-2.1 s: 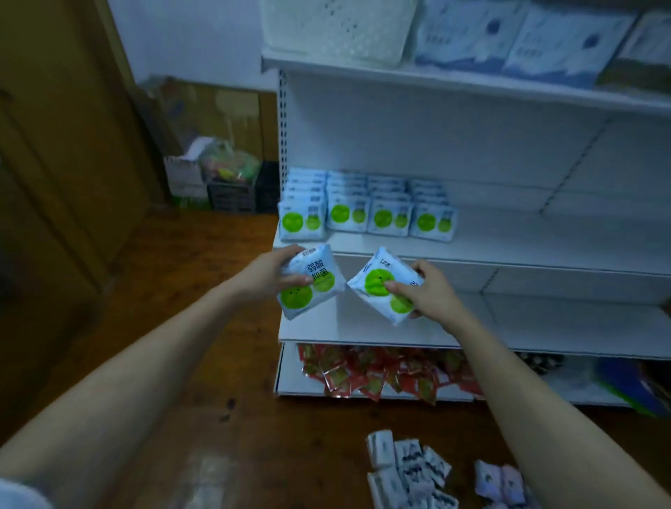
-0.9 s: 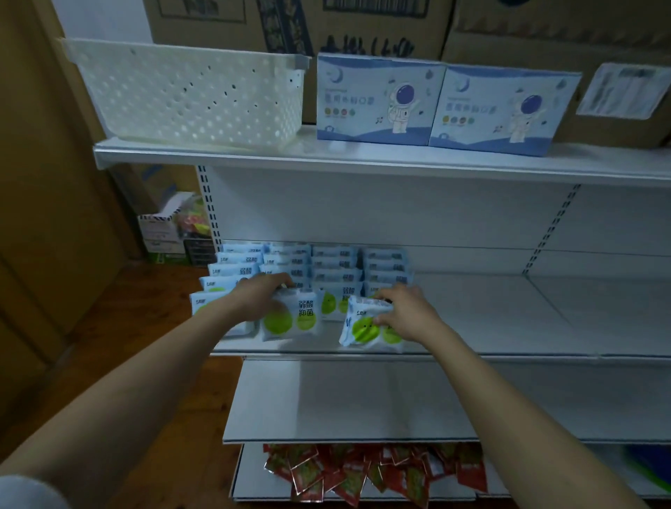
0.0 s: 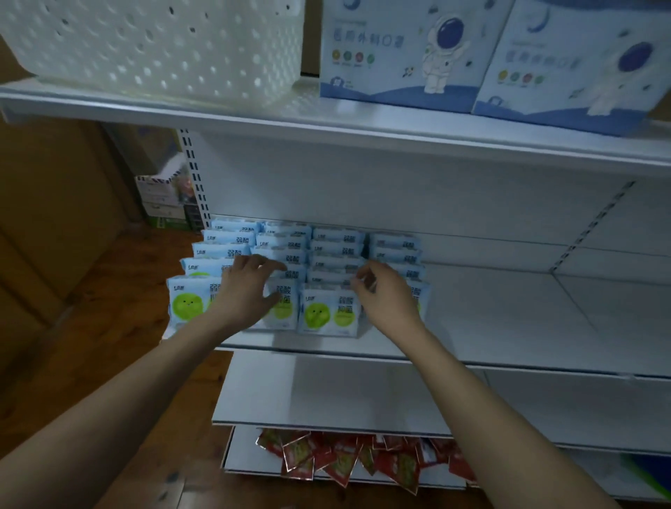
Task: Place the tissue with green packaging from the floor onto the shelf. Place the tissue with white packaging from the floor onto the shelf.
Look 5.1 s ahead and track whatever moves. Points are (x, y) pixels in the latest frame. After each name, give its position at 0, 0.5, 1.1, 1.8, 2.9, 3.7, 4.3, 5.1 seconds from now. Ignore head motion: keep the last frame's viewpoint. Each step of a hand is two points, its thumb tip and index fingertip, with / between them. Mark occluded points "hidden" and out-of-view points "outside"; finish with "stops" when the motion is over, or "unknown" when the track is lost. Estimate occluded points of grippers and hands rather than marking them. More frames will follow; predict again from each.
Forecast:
white tissue pack: outside outside outside outside outside (486, 387) (522, 303) (462, 262)
white tissue pack: outside outside outside outside outside (570, 395) (610, 319) (497, 263)
left hand: (278, 293)/(282, 266) (425, 407)/(422, 405) outside outside outside (520, 418)/(496, 343) (543, 324)/(525, 270) (463, 269)/(464, 241)
right hand: (352, 276)/(357, 279) (490, 387)/(513, 421) outside outside outside (586, 436)/(598, 394) (627, 348)/(634, 314) (519, 280)/(510, 257)

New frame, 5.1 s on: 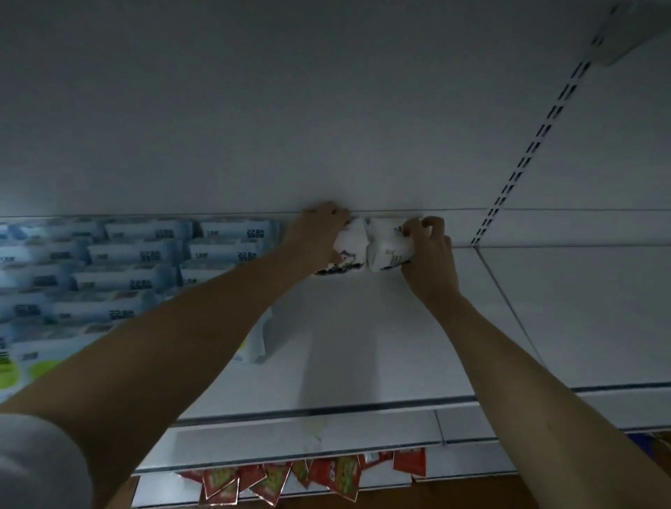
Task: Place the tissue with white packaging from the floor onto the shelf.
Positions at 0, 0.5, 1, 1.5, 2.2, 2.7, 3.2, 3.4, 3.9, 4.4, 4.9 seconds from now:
left hand: (341, 258)/(343, 218) (348, 262)/(341, 216) (402, 369)/(373, 373) outside outside outside outside outside outside outside outside
right hand: (419, 264)/(406, 234) (410, 259)/(409, 225) (456, 348)/(495, 401) outside outside outside outside outside outside outside outside

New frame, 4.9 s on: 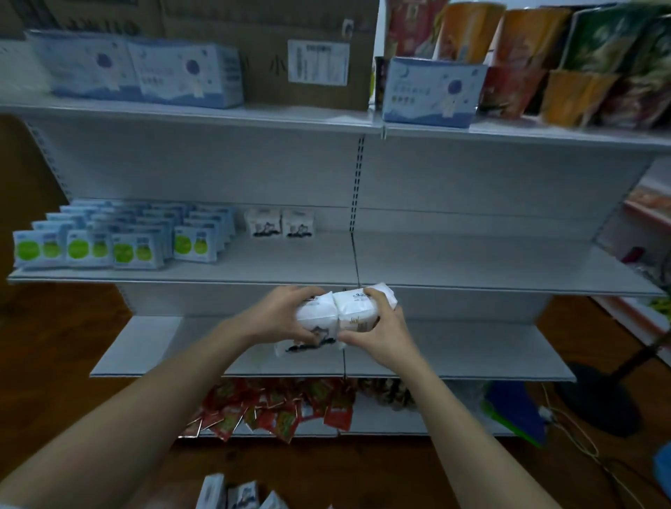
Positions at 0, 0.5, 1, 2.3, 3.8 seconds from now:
white tissue pack: (316, 319) (328, 279) (342, 227) (335, 221) (336, 225)
white tissue pack: (363, 310) (373, 275) (379, 229) (366, 222) (368, 226)
left hand: (321, 341)/(326, 293) (326, 290)/(328, 254) (338, 225)/(341, 202) (337, 212)/(328, 201) (126, 488)/(126, 488)
right hand: (339, 334)/(361, 291) (363, 279)/(377, 254) (363, 223)/(381, 211) (372, 211)/(373, 211) (182, 477)/(188, 485)

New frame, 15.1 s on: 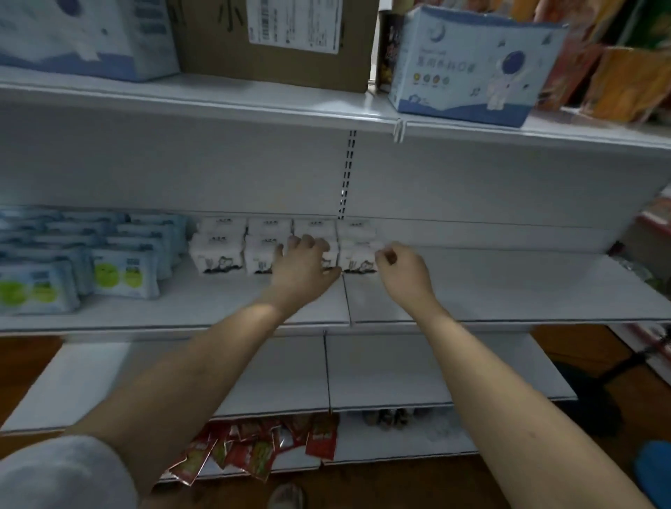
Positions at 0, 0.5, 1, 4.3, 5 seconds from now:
white tissue pack: outside outside outside outside (153, 446)
white tissue pack: outside outside outside (147, 496) (210, 477)
left hand: (340, 266)/(325, 244) (306, 425)/(287, 419) outside outside/(42, 503) outside/(120, 435)
right hand: (380, 252)/(382, 265) (346, 413)/(371, 448) outside (82, 502)/(134, 465) (152, 498)/(195, 461)

